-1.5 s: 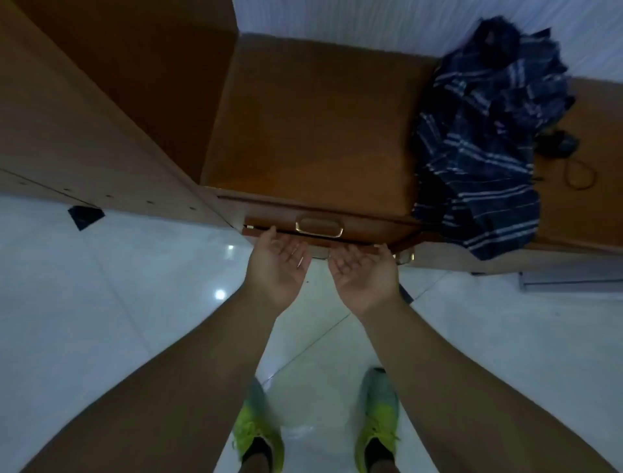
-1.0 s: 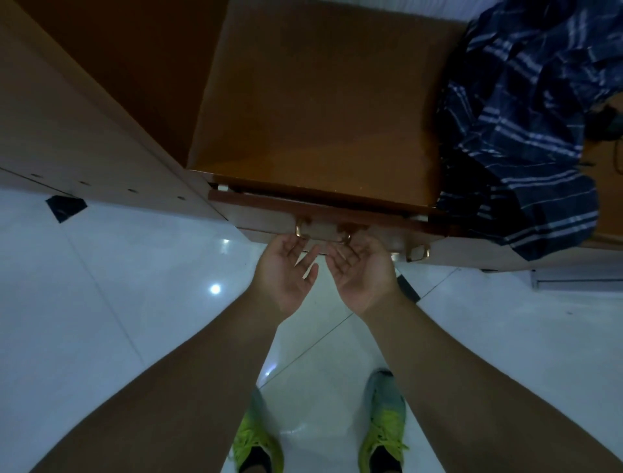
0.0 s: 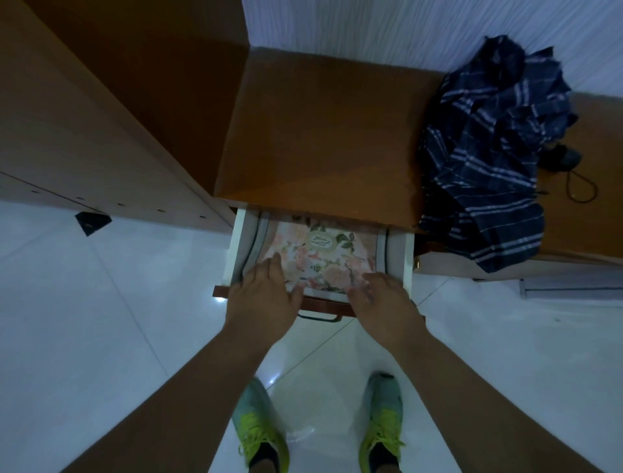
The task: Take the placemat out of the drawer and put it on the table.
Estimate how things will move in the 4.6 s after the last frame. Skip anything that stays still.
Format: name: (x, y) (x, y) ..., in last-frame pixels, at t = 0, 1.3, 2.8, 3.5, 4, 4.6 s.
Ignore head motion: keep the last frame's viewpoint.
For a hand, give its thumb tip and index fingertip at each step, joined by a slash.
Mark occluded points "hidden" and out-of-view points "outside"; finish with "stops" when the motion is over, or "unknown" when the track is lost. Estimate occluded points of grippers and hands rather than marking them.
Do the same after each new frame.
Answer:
pink floral placemat stack: (320, 249) (318, 249) (321, 308) hidden hidden hidden
left hand: (301, 281)/(275, 257) (265, 255)/(263, 241) (254, 329)/(268, 278) unknown
right hand: (351, 289)/(361, 279) (362, 276)/(361, 262) (376, 314)/(373, 275) unknown

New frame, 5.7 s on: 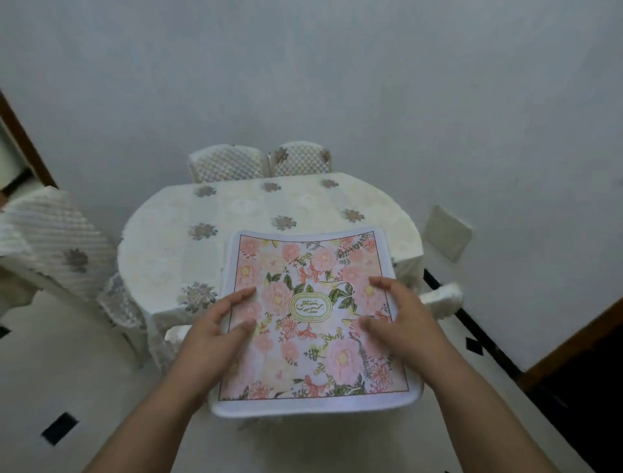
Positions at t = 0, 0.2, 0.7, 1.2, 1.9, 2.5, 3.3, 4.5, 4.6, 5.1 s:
pink floral placemat stack: (311, 310) (307, 270) (295, 208) (299, 198) (299, 216) (297, 212) (295, 211) (324, 193) (324, 193) hidden
left hand: (252, 319)/(254, 289) (252, 287)/(257, 265) (266, 229)/(271, 212) (281, 211)/(273, 201) (281, 252)/(278, 242) (281, 247)/(273, 237) (274, 243)/(269, 236) (417, 239)/(421, 233) (468, 267)/(475, 261) unknown
right hand: (362, 318)/(370, 277) (350, 278)/(348, 249) (327, 223)/(325, 209) (320, 207)/(321, 197) (330, 246)/(329, 238) (327, 241)/(327, 231) (322, 240)/(323, 232) (463, 257)/(495, 252) (527, 301)/(573, 301) unknown

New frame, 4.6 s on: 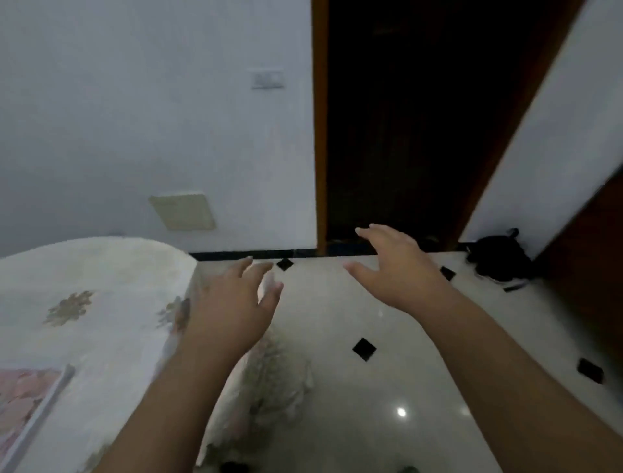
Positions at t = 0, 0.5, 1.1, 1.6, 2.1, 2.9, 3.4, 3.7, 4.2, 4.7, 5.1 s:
left hand: (279, 278)/(271, 259) outside outside outside outside outside outside outside outside outside outside
right hand: (345, 258)/(358, 222) outside unknown

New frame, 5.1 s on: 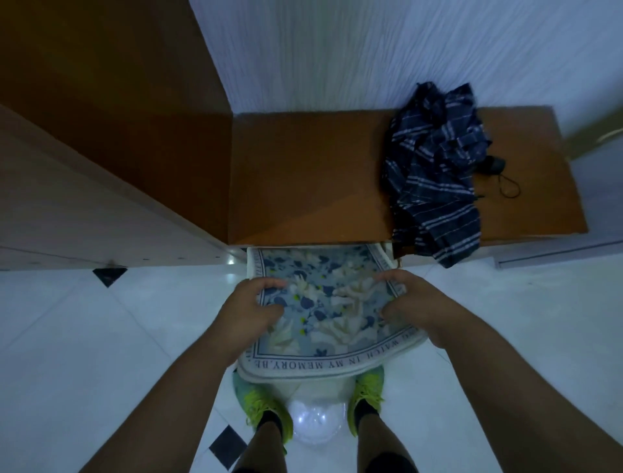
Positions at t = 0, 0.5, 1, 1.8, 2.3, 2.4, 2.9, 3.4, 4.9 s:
blue floral placemat with lettered border: (326, 307) (463, 264) hidden hidden hidden hidden hidden hidden hidden
right hand: (380, 318)/(372, 284) outside unknown

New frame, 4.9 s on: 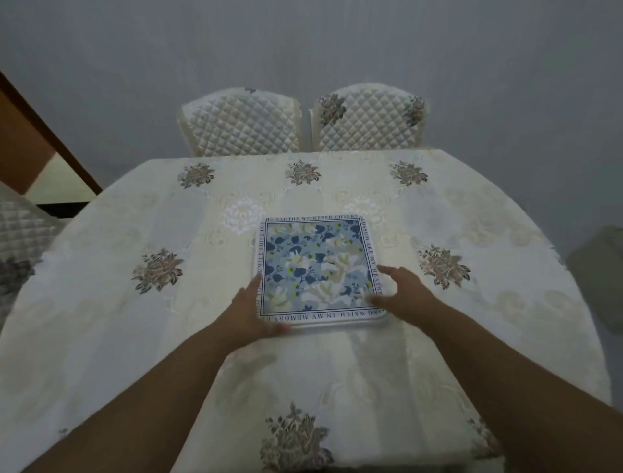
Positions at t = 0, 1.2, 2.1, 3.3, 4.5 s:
blue floral placemat with lettered border: (316, 266) (317, 266) (322, 297) hidden hidden
left hand: (294, 326)/(260, 271) (282, 315)/(267, 299) (277, 303)/(278, 296) unknown
right hand: (363, 300)/(379, 268) (358, 303)/(374, 289) (368, 300)/(370, 284) unknown

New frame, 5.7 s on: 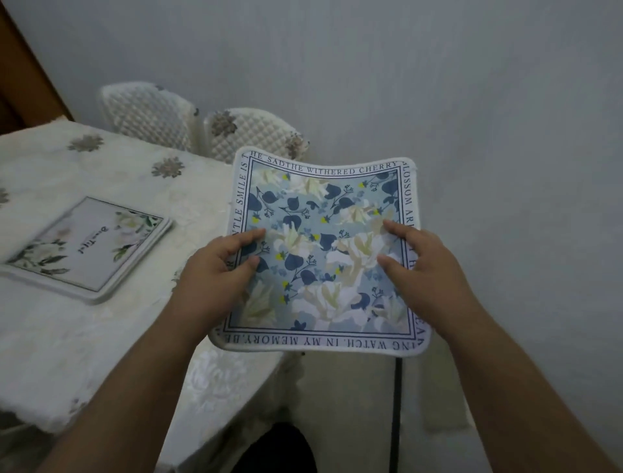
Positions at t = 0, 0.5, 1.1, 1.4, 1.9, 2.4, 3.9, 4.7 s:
blue floral placemat with lettered border: (321, 249) (347, 146) (321, 103) (288, 99) (234, 97) (214, 152) (231, 192) (233, 194)
left hand: (256, 256)/(260, 228) (308, 155)/(309, 139) (299, 117)/(291, 104) (276, 117)/(265, 104) (229, 115)/(215, 105) (240, 164)/(222, 166) (262, 192)/(250, 199) (258, 186)/(255, 203)
right hand: (382, 254)/(385, 218) (384, 144)/(383, 124) (341, 94)/(331, 79) (301, 87)/(287, 74) (249, 85)/(227, 73) (198, 133)/(179, 136) (202, 181)/(195, 190) (222, 175)/(202, 178)

